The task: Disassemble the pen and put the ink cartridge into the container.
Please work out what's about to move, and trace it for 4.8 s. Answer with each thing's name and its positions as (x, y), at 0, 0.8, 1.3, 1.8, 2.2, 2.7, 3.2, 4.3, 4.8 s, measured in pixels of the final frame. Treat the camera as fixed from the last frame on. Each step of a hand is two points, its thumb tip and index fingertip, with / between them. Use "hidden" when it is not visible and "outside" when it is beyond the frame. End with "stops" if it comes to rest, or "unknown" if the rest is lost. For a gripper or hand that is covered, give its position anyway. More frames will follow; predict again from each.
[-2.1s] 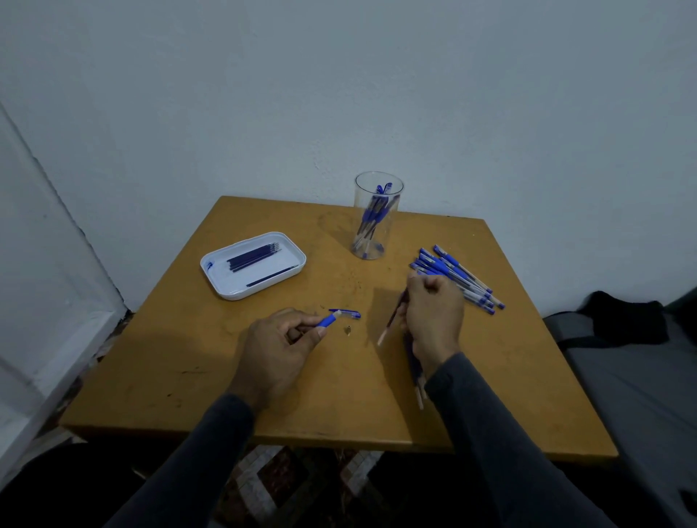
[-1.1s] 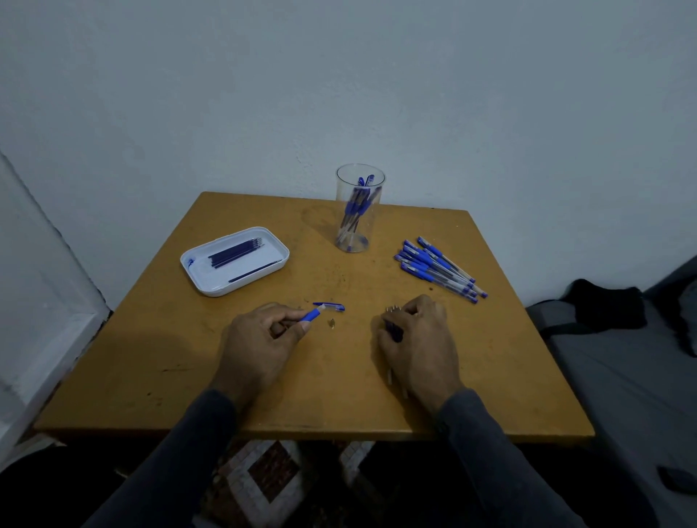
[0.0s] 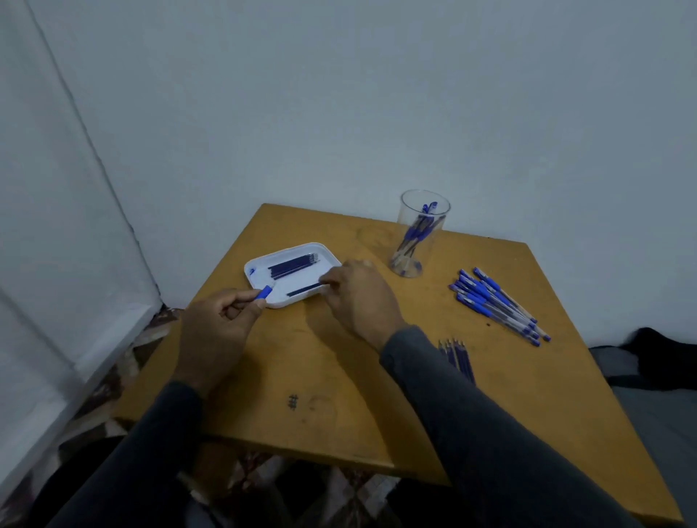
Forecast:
clear pen with blue grip: (262, 294) (236, 299) (273, 306) (380, 329) (395, 341) (390, 340) (386, 335) stops
small metal pen tip: (385, 349) (385, 349) (385, 349) (385, 349) (385, 349) (385, 349) (385, 349) (416, 311) (408, 320)
blue ink cartridge: hidden hidden (297, 252) (427, 290) (449, 304) (438, 308) (415, 313) (397, 321) hidden
left hand: (263, 300)/(261, 291) (231, 304)/(231, 294) (270, 311)/(270, 300) (377, 336)/(382, 323) (392, 348)/(400, 337) (388, 348)/(395, 335) (384, 344)/(387, 330) stops
right hand: (325, 283)/(321, 275) (297, 290)/(292, 289) (307, 259)/(299, 260) (420, 299)/(411, 297) (443, 303)/(437, 313) (437, 302)/(434, 314) (422, 300)/(412, 316) (421, 310)/(415, 307) (415, 317)/(408, 315)

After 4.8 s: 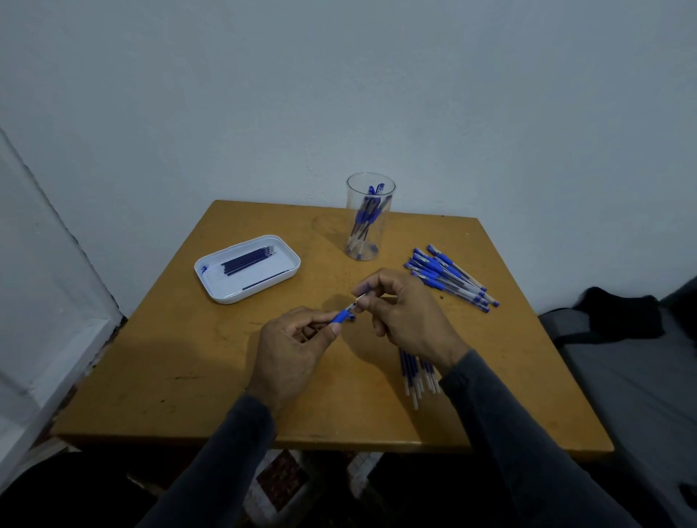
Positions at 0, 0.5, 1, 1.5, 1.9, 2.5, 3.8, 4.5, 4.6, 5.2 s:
clear pen with blue grip: (340, 317) (340, 318) (341, 320) (340, 319) (337, 316) (318, 302) (344, 320) (363, 273) (380, 242) (373, 187)
blue pen cap: (351, 318) (351, 318) (351, 318) (351, 318) (351, 318) (349, 303) (362, 304) (381, 252) (401, 219) (386, 163)
small metal pen tip: (357, 299) (352, 308) (353, 310) (352, 309) (354, 300) (328, 283) hidden hidden hidden hidden
left hand: (335, 327)/(339, 311) (336, 328)/(340, 311) (336, 329)/(340, 313) (338, 329)/(341, 313) (334, 324)/(336, 306) (316, 312)/(314, 294) (340, 331)/(341, 311) (337, 308)/(332, 281) (346, 298)/(341, 269) (372, 286)/(368, 269)
right hand: (365, 295)/(358, 294) (352, 295)/(354, 302) (353, 299)/(358, 313) (352, 297)/(351, 299) (349, 298)/(349, 300) (347, 310)/(348, 299) (367, 304)/(371, 298) (371, 267)/(384, 242) (392, 234)/(406, 207) (390, 164)/(390, 153)

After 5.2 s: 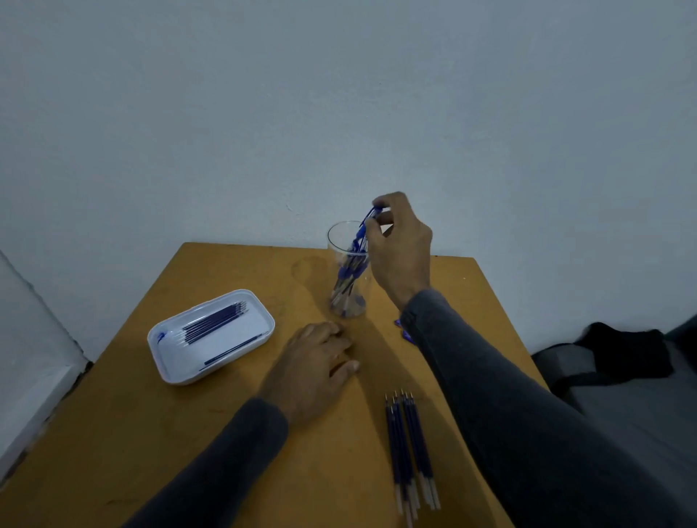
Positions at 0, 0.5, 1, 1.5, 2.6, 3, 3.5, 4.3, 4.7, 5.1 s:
clear pen with blue grip: (356, 246) (355, 270) hidden hidden (307, 418) (307, 421) (303, 424) (301, 424) (306, 432) (306, 428)
blue pen cap: (370, 218) (365, 242) hidden hidden hidden hidden hidden hidden hidden hidden
blue pen cap: hidden hidden hidden hidden (303, 488) (303, 492) (321, 482) (282, 518) stops
left hand: (357, 356)/(353, 331) (357, 357)/(354, 333) (378, 362)/(380, 343) (378, 362)/(378, 344) (305, 426)/(309, 412) (303, 424)/(311, 429) (298, 425)/(310, 417) (298, 436)/(304, 420) (305, 443)/(309, 422) (300, 438)/(309, 425)
right hand: (376, 218)/(376, 206) (380, 228)/(375, 223) (433, 346)/(431, 343) (433, 346)/(435, 337) (316, 397)/(318, 392) (323, 400)/(317, 402) (338, 386)/(335, 388) (334, 388)/(332, 383) (323, 398)/(319, 418) (316, 398)/(319, 412)

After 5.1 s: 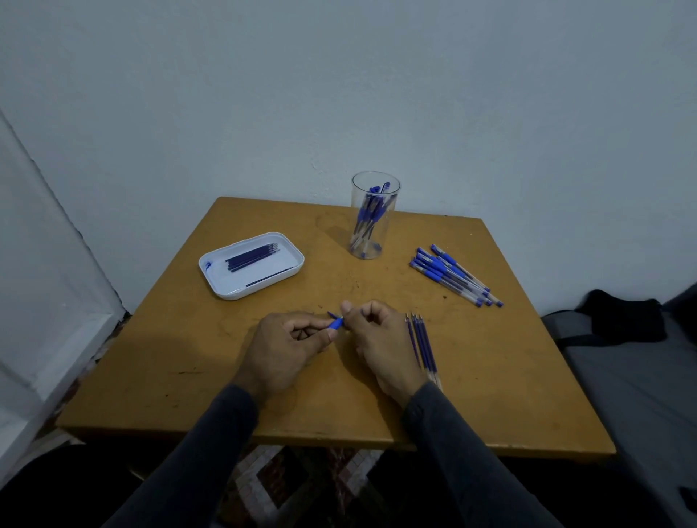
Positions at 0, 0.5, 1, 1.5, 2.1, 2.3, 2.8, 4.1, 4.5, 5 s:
clear pen with blue grip: (335, 324) (335, 325) (335, 324) (331, 319) (330, 320) (330, 319) (330, 316) (335, 325) (329, 308) (197, 278)
small metal pen tip: (347, 317) (351, 313) (348, 313) (365, 302) (351, 314) (352, 314) hidden (352, 317) stops
blue ink cartridge: hidden hidden hidden (344, 307) (343, 307) (343, 307) (343, 303) (421, 351) hidden hidden
left hand: (331, 333)/(337, 324) (331, 333)/(336, 323) (331, 332)/(336, 322) (328, 326)/(332, 319) (328, 326)/(332, 319) (327, 327)/(331, 318) (325, 325)/(330, 317) (331, 332)/(334, 322) (325, 314)/(328, 306) (198, 281)/(199, 279)
right hand: (344, 302)/(346, 317) (353, 313)/(344, 303) (352, 305)/(348, 310) (369, 301)/(364, 295) (353, 314)/(351, 307) (355, 314)/(352, 305) (343, 309)/(334, 313) (426, 319)/(424, 331) (411, 307)/(416, 314) (264, 266)/(255, 263)

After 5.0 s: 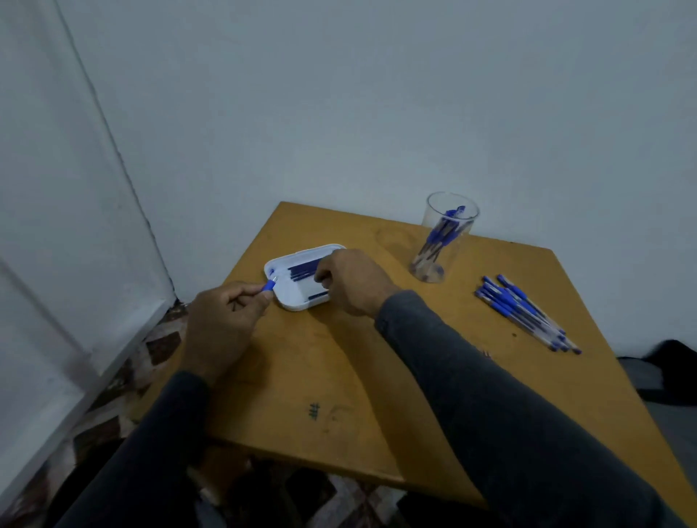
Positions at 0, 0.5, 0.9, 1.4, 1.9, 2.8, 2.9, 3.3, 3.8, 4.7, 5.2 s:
clear pen with blue grip: (267, 287) (261, 295) (269, 296) (309, 303) (398, 342) (406, 350) stops
small metal pen tip: (414, 345) (414, 345) (414, 345) (414, 345) (414, 345) (414, 345) (414, 345) (414, 345) (414, 345) (414, 345) (429, 327)
blue ink cartridge: (319, 295) (312, 297) (313, 294) (359, 307) (444, 301) (468, 318) (470, 318) (471, 322) (463, 319) (421, 339) (422, 338)
left hand: (268, 291)/(267, 289) (258, 297)/(262, 291) (265, 298)/(268, 291) (309, 310)/(311, 301) (396, 348)/(403, 337) (402, 356)/(412, 342) stops
right hand: (329, 281)/(318, 276) (316, 298)/(311, 294) (316, 297)/(313, 288) (344, 274)/(337, 271) (429, 311)/(418, 312) (450, 318)/(443, 327) (450, 318)/(442, 325) (450, 320)/(444, 324) (447, 319)/(440, 324) (450, 317)/(438, 316) (429, 324)/(424, 324)

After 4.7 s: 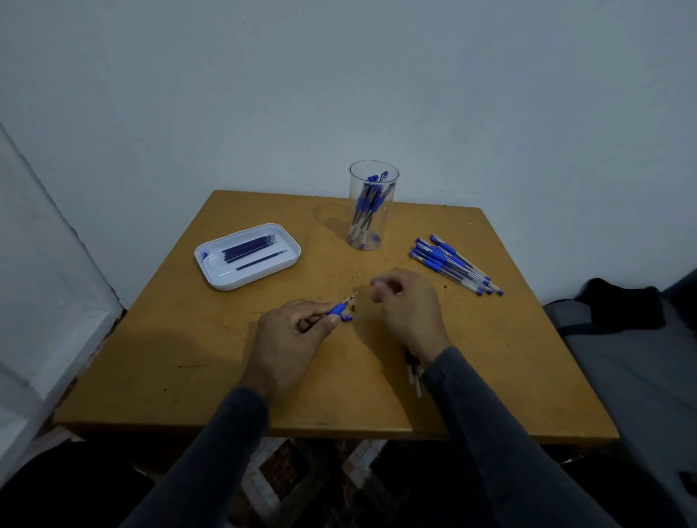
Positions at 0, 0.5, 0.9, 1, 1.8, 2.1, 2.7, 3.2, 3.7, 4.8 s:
clear pen with blue grip: (337, 310) (338, 309) (337, 310) (337, 311) (339, 313) (338, 314) (336, 315) (304, 287) (332, 304) (334, 311)
blue pen cap: (346, 318) (346, 318) (346, 318) (346, 318) (346, 318) (346, 318) (346, 318) (332, 312) (376, 284) (355, 295)
small metal pen tip: (353, 308) (362, 289) (355, 294) (354, 296) (352, 302) (350, 304) (349, 307) (312, 267) (349, 289) hidden
left hand: (333, 317)/(337, 302) (333, 318)/(338, 302) (334, 318)/(338, 302) (334, 319)/(338, 303) (335, 322)/(340, 304) (336, 321)/(340, 306) (335, 322)/(339, 306) (302, 299)/(297, 278) (325, 316)/(327, 295) (330, 320)/(333, 300)
right hand: (380, 276)/(370, 277) (361, 286)/(357, 287) (362, 291)/(356, 288) (363, 290)/(356, 290) (349, 287)/(358, 307) (346, 291)/(354, 308) (348, 297)/(354, 309) (329, 312)/(336, 307) (370, 281)/(368, 269) (343, 301)/(346, 270)

